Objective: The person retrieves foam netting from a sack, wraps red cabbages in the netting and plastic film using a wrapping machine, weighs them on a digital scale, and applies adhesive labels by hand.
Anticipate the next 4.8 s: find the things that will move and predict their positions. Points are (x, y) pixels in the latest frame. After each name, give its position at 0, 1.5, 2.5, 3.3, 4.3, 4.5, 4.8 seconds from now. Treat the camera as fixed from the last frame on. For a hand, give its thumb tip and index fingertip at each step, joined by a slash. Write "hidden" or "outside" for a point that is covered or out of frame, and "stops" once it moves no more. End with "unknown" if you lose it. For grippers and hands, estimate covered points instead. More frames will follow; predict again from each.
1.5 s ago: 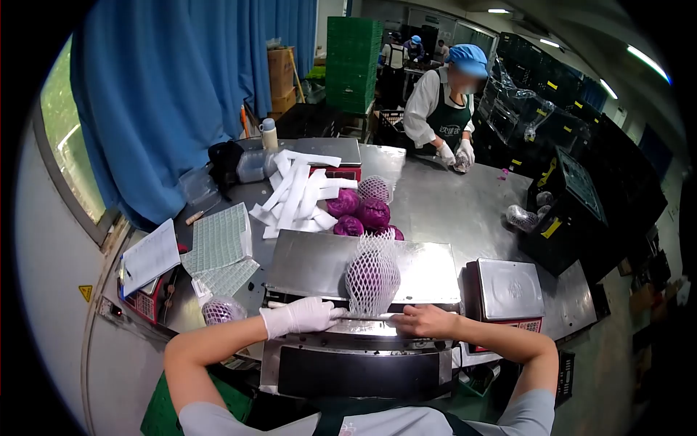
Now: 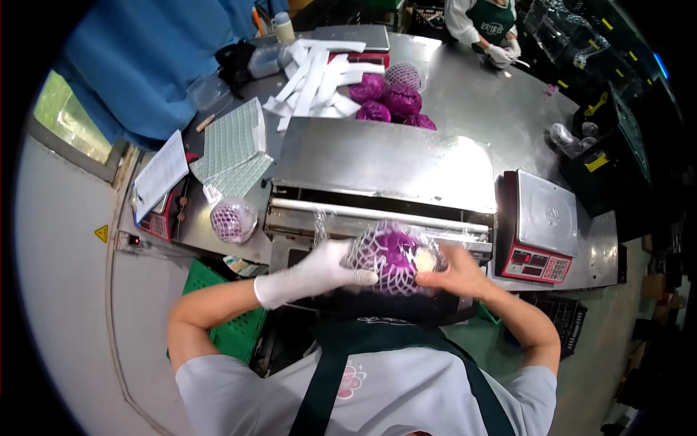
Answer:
large red cabbage in foam net and film: (394, 261) (379, 340) (284, 303) (229, 222) stops
small red cabbage in foam net and film: (233, 220) (233, 220) (233, 220) (195, 224) stops
sheet of small green stickers: (234, 136) (234, 136) (234, 136) (234, 136) (228, 122) (221, 98) (167, 166)
left hand: (375, 276)/(373, 257) (388, 314)/(402, 319) (249, 319)/(258, 281) (191, 228)/(177, 227) (175, 243)/(172, 239) (160, 238)/(148, 232) (121, 233)/(85, 218)
right hand: (414, 275)/(419, 254) (386, 314)/(410, 302) (336, 273)/(329, 278) (253, 148)/(257, 146) (235, 97)/(245, 93) (211, 68)/(221, 65) (156, 135)/(163, 116)

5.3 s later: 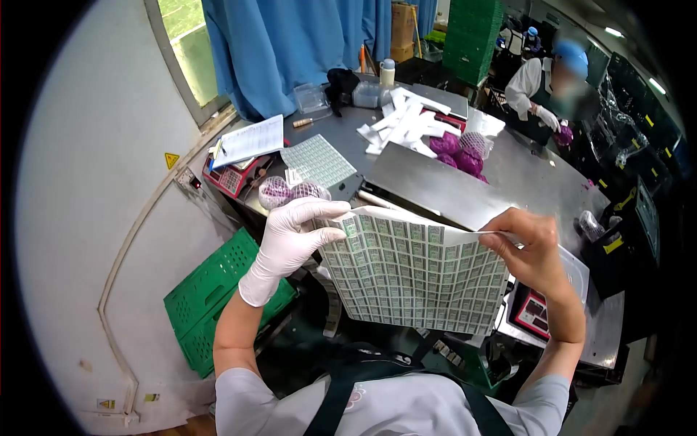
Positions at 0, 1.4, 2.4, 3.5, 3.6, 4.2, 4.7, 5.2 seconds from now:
sheet of small green stickers: (414, 272) (382, 332) (358, 329) (337, 320) (324, 318) (274, 351) (256, 339) outside
narrow strip of small green stickers: hidden hidden hidden (425, 249) (474, 243) (403, 321) (362, 338) (359, 346)
left hand: (342, 237)/(343, 206) (339, 289)/(335, 271) (339, 292)/(344, 272) (309, 281)/(316, 265) (282, 303)/(290, 289) (186, 402)/(184, 399) (167, 349)/(155, 307) (302, 266)/(295, 254)
right hand: (485, 237)/(492, 232) (422, 305)/(431, 305) (362, 303)/(374, 291) (422, 252)/(432, 254) (479, 241)/(479, 250) (401, 302)/(402, 312) (354, 322)/(360, 332) (356, 332)/(360, 343)

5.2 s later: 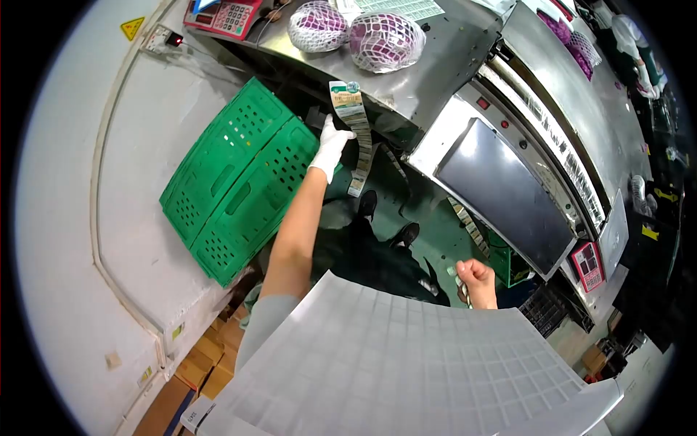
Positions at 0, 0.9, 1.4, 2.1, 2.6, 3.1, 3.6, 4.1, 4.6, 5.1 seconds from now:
narrow strip of small green stickers: (461, 284) (496, 331) (501, 344) (515, 365) hidden hidden hidden hidden hidden hidden
long strip of green and yellow product labels: (358, 131) (400, 261) (443, 378) (478, 412) (463, 369) (444, 370) (487, 383) (484, 370) (481, 363) (481, 356)
left hand: (355, 133)/(340, 113) (411, 326)/(421, 304) (438, 413)/(458, 386) (478, 409)/(494, 381) (480, 404)/(498, 379) (423, 305)/(454, 286) (437, 371)/(457, 355) (462, 397)/(477, 379) (485, 355)/(500, 338) (448, 275)/(456, 257)
right hand: (458, 265)/(460, 279) (499, 318)/(496, 327) (506, 334)/(502, 340) (521, 360)/(515, 358) (472, 326)/(477, 317) (421, 386)/(430, 387) (440, 412)/(452, 400) (482, 328)/(485, 317) (450, 368)/(445, 364) (460, 404)/(470, 400)

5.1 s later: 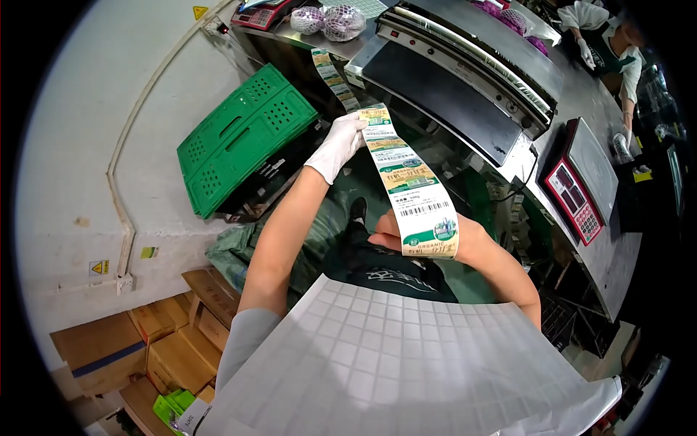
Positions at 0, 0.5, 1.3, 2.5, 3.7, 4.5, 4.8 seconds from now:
long strip of green and yellow product labels: (408, 185) (430, 200) (426, 182) (429, 199) (410, 175) (400, 147) (383, 170)
left hand: (366, 120)/(375, 112) (376, 148)/(400, 163) (421, 163)/(428, 151) (392, 136)/(427, 164) (400, 131)/(406, 120) (382, 103)/(392, 81) (352, 93)/(358, 80)
right hand: (381, 240)/(397, 235) (392, 224)/(403, 217) (411, 192)/(406, 175) (424, 217)/(420, 196) (418, 217)/(411, 201) (416, 193)/(416, 184) (384, 248)/(375, 215)

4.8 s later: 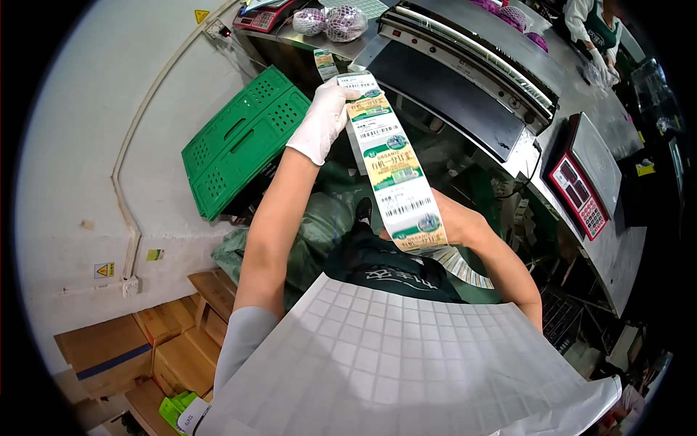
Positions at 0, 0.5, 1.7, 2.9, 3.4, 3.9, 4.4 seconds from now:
narrow strip of small green stickers: hidden hidden hidden hidden (428, 375) (429, 383) outside
long strip of green and yellow product labels: (390, 166) (406, 184) (514, 193) (514, 311) (503, 321) (508, 308) (524, 302)
left hand: (358, 91)/(362, 79) (368, 101)/(382, 115) (499, 221)/(502, 217) (523, 302)/(532, 300) (511, 312)/(521, 315) (511, 300)/(523, 302) (514, 291)/(525, 294)
right hand: (393, 243)/(384, 210) (418, 216)/(419, 200) (529, 167)/(527, 165) (513, 331)/(508, 330) (432, 380)/(428, 374) (431, 389)/(424, 382) outside

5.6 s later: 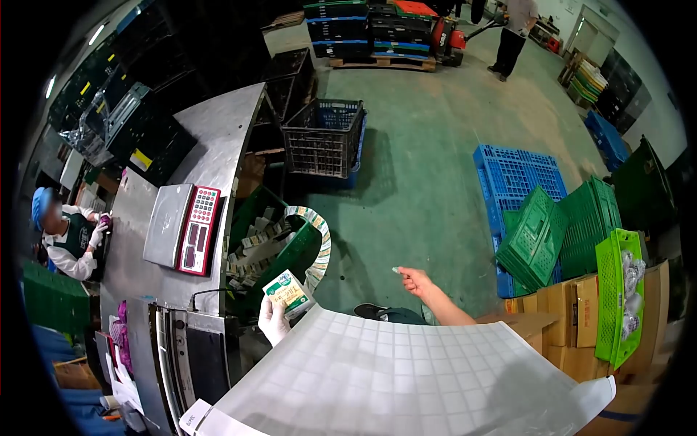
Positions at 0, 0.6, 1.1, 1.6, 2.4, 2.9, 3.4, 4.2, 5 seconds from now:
narrow strip of small green stickers: (397, 270) (464, 203) (395, 264) (378, 262) (311, 289) (303, 298) (284, 299) (276, 305) (282, 306)
long strip of green and yellow product labels: (288, 294) (286, 298) (300, 281) (302, 282) (277, 290) (266, 308) (252, 304) (245, 300) (240, 299)
left hand: (281, 302)/(274, 287) (278, 303)/(274, 290) (293, 287)/(286, 274) (296, 290)/(289, 276) (277, 302)/(264, 288) (283, 322)/(281, 310) (256, 315)/(242, 297) (247, 312)/(235, 297) (247, 311)/(230, 298)
right hand: (399, 267)/(407, 273) (465, 203)/(471, 206) (397, 261)/(397, 264) (381, 259)/(378, 263) (307, 286)/(311, 285) (301, 296)/(306, 294) (280, 296)/(284, 294) (266, 300)/(272, 299) (258, 298)/(266, 297)

